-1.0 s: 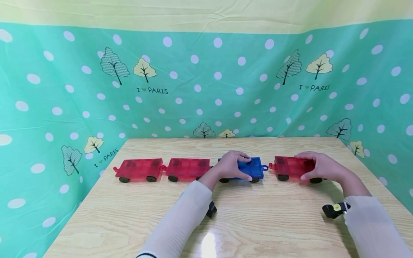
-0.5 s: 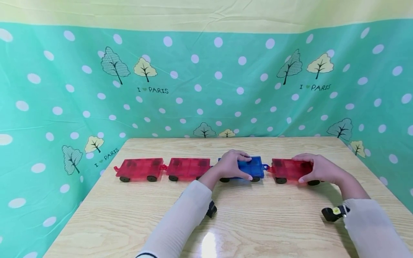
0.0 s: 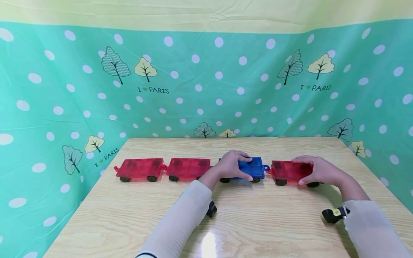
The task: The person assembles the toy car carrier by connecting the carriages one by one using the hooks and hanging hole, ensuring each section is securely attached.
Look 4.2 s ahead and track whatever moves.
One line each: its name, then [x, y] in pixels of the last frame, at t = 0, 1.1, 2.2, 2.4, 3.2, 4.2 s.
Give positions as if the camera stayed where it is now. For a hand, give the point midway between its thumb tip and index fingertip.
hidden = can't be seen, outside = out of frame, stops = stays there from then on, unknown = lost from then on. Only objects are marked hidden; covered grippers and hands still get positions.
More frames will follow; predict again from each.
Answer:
left hand: [251, 170] [253, 172] [252, 165] [248, 163] [227, 159] [191, 153]
right hand: [294, 173] [293, 174] [295, 165] [295, 164] [291, 161] [310, 157]

